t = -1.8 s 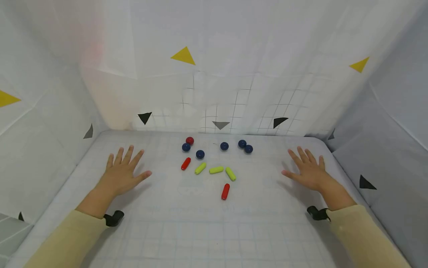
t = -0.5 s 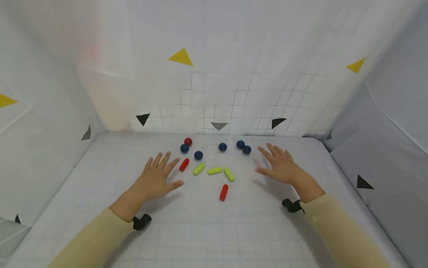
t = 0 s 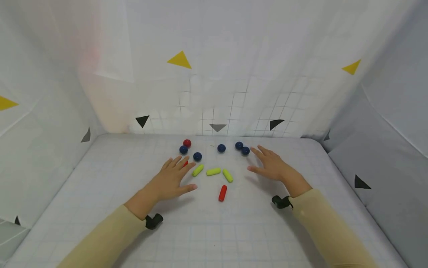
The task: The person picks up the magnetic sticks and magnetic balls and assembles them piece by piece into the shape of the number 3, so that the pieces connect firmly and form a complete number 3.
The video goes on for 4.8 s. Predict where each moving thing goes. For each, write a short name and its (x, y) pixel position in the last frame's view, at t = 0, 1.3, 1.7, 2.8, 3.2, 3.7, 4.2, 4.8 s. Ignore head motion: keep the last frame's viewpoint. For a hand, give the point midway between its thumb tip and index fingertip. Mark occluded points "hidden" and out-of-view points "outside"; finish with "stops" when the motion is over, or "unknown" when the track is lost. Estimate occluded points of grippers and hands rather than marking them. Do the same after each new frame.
red magnetic stick: (223, 194) (223, 194) (223, 194) (223, 194) (221, 188) (216, 183) stops
blue magnetic ball: (245, 151) (245, 151) (245, 151) (246, 151) (247, 154) (244, 161) (238, 173) (231, 185)
left hand: (200, 175) (225, 184) (229, 187) (231, 192) (228, 191) (224, 186) stops
right hand: (254, 158) (251, 149) (250, 148) (250, 150) (250, 154) (247, 161) (241, 173) (235, 185)

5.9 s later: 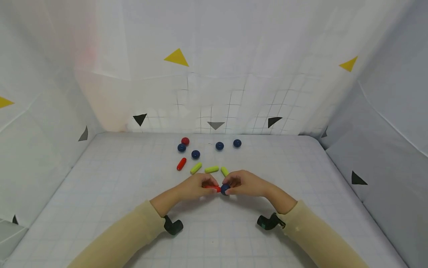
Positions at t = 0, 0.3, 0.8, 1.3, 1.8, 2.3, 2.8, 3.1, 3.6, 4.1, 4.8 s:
left hand: (221, 189) (220, 191) (220, 194) (219, 193) (215, 185) (207, 162) (202, 153) stops

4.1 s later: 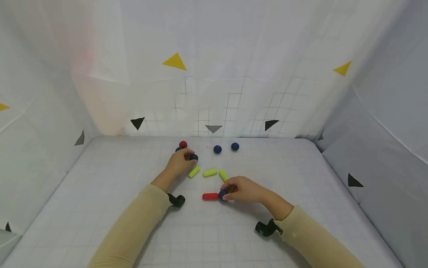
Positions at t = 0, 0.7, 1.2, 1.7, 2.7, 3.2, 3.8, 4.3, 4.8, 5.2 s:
blue magnetic ball: (193, 158) (193, 159) (195, 168) (194, 180) (196, 196) stops
left hand: (200, 158) (200, 159) (201, 167) (200, 180) (202, 196) stops
right hand: (226, 195) (226, 196) (226, 196) (227, 196) (227, 196) (227, 196) (227, 196) (227, 196) (230, 184) (229, 176)

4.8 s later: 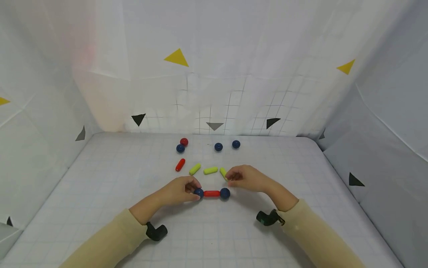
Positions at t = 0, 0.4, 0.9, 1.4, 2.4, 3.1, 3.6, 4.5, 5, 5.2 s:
right hand: (231, 182) (230, 174) (228, 172) (227, 172) (230, 174) (230, 175) (228, 176) (228, 177) (230, 176) (233, 173)

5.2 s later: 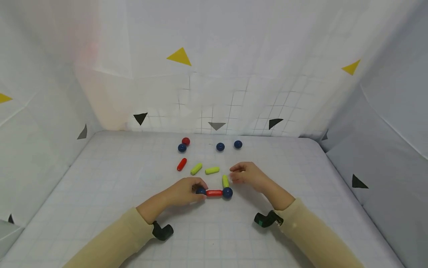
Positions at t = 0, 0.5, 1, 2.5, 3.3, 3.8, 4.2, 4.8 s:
blue magnetic ball: (238, 144) (238, 144) (238, 144) (238, 144) (238, 145) (240, 148) (240, 153) (233, 163)
left hand: (211, 194) (211, 194) (211, 194) (211, 194) (212, 194) (216, 194) (219, 193) (222, 192)
right hand: (235, 174) (238, 161) (243, 149) (243, 142) (244, 143) (245, 147) (244, 151) (237, 161)

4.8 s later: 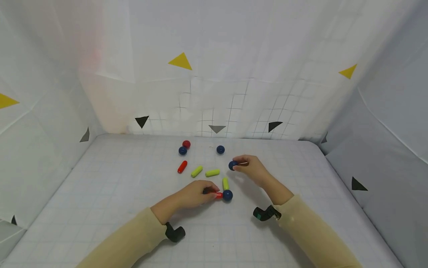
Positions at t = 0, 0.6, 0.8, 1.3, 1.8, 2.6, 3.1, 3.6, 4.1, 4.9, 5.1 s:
blue magnetic ball: (233, 165) (230, 169) (229, 169) (227, 171) (225, 172) stops
right hand: (237, 164) (233, 168) (234, 168) (232, 169) (231, 171) (231, 171) (232, 171) (234, 175) (234, 182) (232, 185) (232, 185)

